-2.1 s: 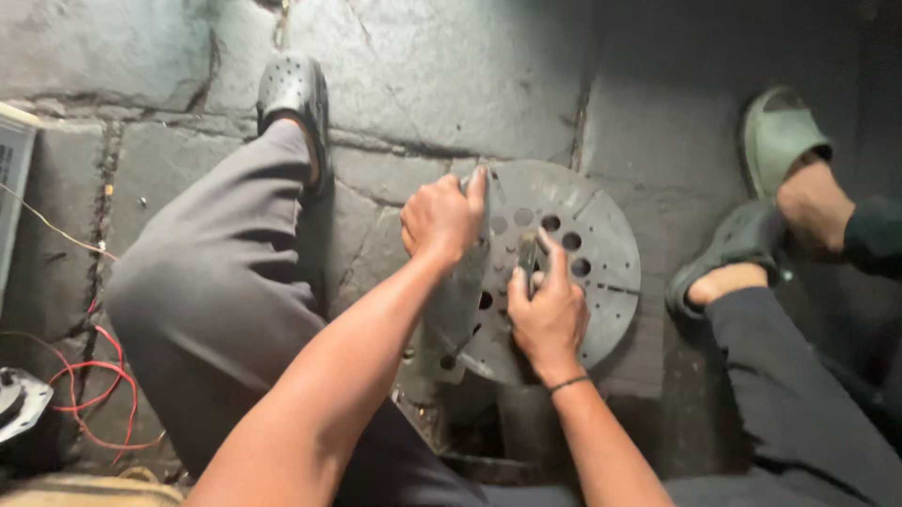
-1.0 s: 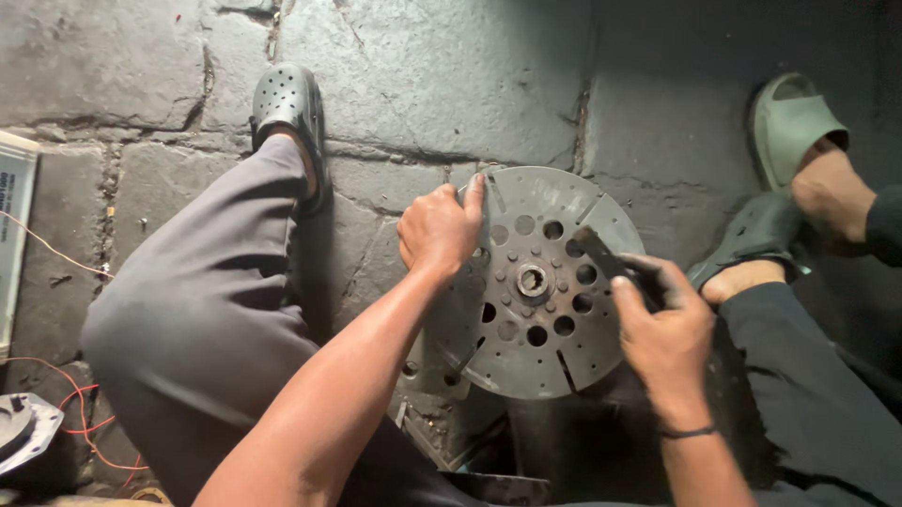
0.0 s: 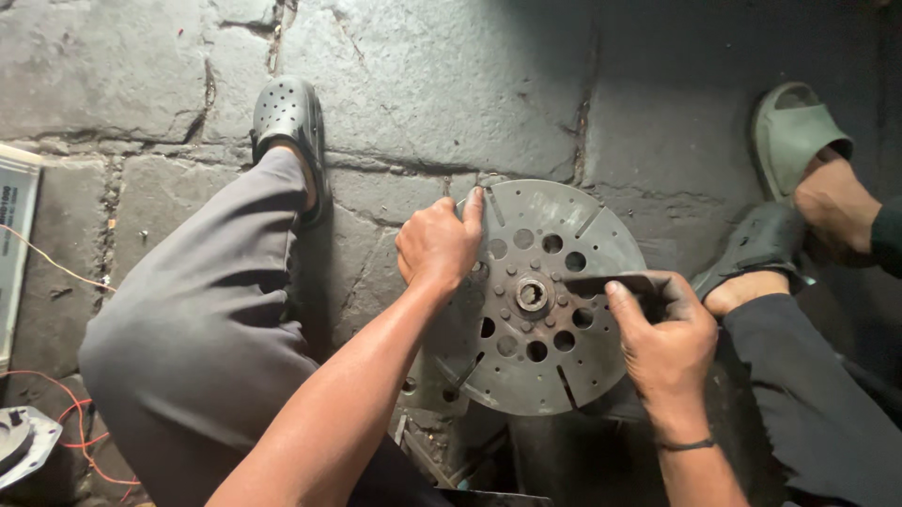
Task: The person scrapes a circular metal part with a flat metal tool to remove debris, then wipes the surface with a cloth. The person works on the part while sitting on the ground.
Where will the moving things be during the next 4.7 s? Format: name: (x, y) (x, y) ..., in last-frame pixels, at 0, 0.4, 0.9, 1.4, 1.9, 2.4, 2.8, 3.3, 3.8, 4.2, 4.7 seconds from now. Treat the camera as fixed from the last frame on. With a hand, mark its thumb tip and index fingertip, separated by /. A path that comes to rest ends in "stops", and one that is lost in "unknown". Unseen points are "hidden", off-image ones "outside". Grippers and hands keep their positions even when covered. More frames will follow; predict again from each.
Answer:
round perforated metal disc: (531, 296) (533, 298) (527, 291) (527, 290) (525, 300) (535, 289) (570, 288) (563, 299) (563, 299) (563, 299) (544, 290)
flat dark metal scraper: (609, 284) (611, 275) (728, 218) (650, 211) (704, 207) (712, 217) (656, 241) (563, 228) (517, 192) (443, 134) (461, 201)
yellow and grey cloth: hidden hidden hidden hidden hidden hidden hidden outside outside outside (610, 304)
left hand: (478, 192)/(452, 221) (481, 191)/(453, 218) (471, 184)/(445, 208) (529, 231)/(484, 166) (632, 346)/(594, 265) (483, 402)/(502, 317) (542, 286)/(525, 231) (629, 148)/(631, 181) (556, 106)/(563, 159) (472, 110)/(480, 157) (485, 184)/(455, 208)
right hand: (613, 285)/(626, 283) (596, 274)/(605, 264) (695, 227)/(671, 229) (637, 230)/(650, 218) (681, 224)/(693, 223) (695, 236)/(698, 222) (631, 279)/(650, 268) outside outside (804, 287)/(784, 284) (510, 349)/(549, 303)

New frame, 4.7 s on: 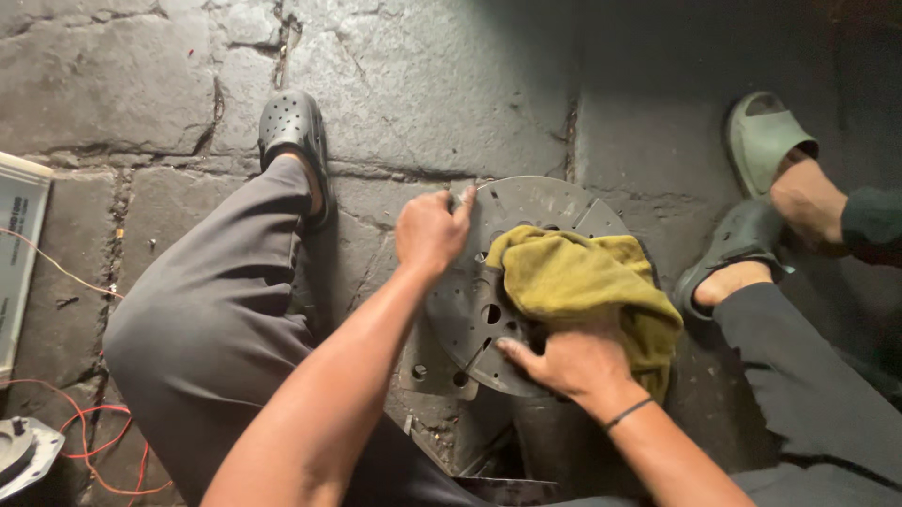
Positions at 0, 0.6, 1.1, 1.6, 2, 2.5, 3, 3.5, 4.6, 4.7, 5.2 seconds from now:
flat dark metal scraper: (452, 206) (448, 208) (444, 209) (443, 213) (446, 210) (442, 209) (440, 208) hidden hidden hidden (429, 208)
yellow and grey cloth: (589, 293) (563, 283) (652, 260) (620, 231) (547, 326) (576, 223) (720, 229) (565, 218) (489, 241) (510, 239) (505, 324)
left hand: (473, 189)/(447, 213) (461, 196)/(446, 221) (460, 196)/(448, 214) (459, 198)/(447, 216) (462, 198)/(450, 212) (458, 194)/(449, 213) (451, 195)/(442, 211) (438, 196)/(434, 216) (443, 197)/(436, 219) (447, 193)/(440, 217) (449, 189)/(438, 201)
right hand: (501, 341)/(536, 296) (477, 342)/(480, 313) (641, 251)/(631, 237) (574, 223)/(592, 173) (508, 392)/(484, 341) (506, 262)/(531, 212) (722, 213)/(750, 197) (505, 217)/(537, 178) (475, 324)/(459, 279) (499, 249)/(503, 216) (493, 411)/(484, 352)

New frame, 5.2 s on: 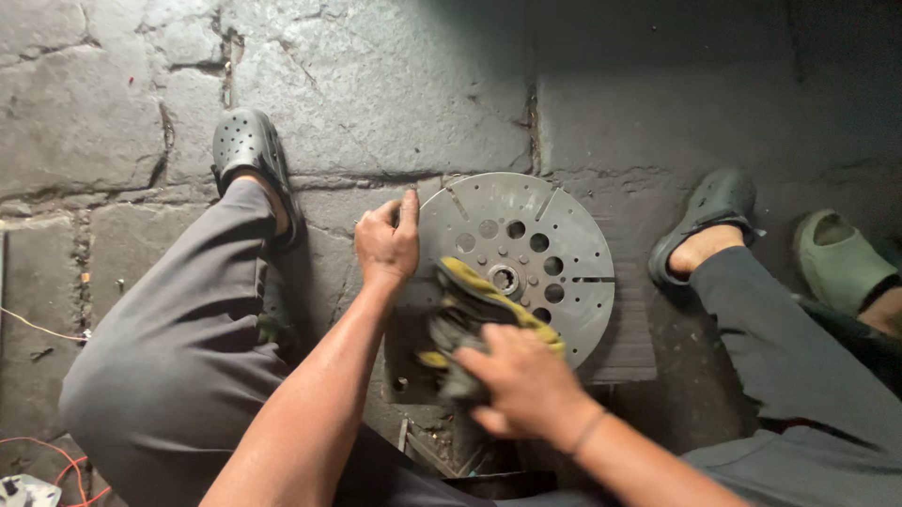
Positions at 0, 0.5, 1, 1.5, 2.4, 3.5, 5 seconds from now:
round perforated metal disc: (505, 280) (500, 286) (507, 288) (504, 290) (510, 286) (509, 283) (501, 302)
yellow and grey cloth: (482, 327) (559, 251) (473, 232) (531, 354) (606, 328) (478, 251) (566, 300)
left hand: (413, 196)/(405, 208) (410, 199)/(408, 222) (406, 209)/(399, 224) (402, 197)/(399, 214) (424, 196)/(415, 218) stops
right hand: (482, 414)/(465, 357) (538, 290)/(550, 260) (489, 200)/(495, 189) (562, 377)/(537, 355) (628, 328)/(642, 273) (464, 345)/(429, 278) (548, 354)/(548, 300)

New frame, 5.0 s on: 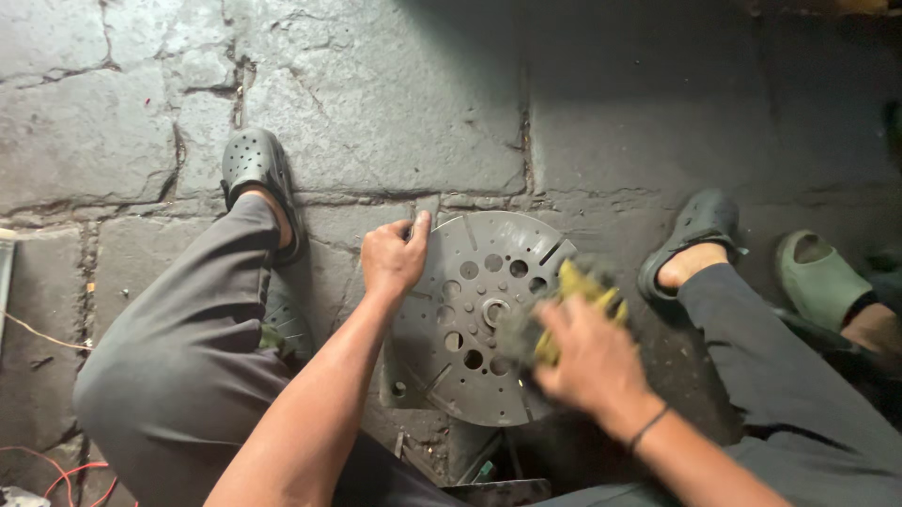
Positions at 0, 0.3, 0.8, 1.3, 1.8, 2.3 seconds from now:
round perforated metal disc: (496, 317) (506, 318) (501, 307) (513, 346) stops
flat dark metal scraper: (409, 232) (406, 225) (402, 214) hidden hidden hidden
yellow and grey cloth: (561, 315) (492, 264) (623, 183) (682, 249) (495, 275) (553, 121)
left hand: (426, 213)/(414, 234) (413, 200)/(413, 224) (414, 201)/(401, 212) (428, 137)/(491, 180) (373, 127)/(480, 103) (391, 132)/(515, 97)
right hand: (543, 370)/(544, 316) (448, 321)/(436, 277) (621, 191)/(648, 143) (767, 223)/(720, 195) (492, 284)/(494, 266) (556, 135)/(600, 98)

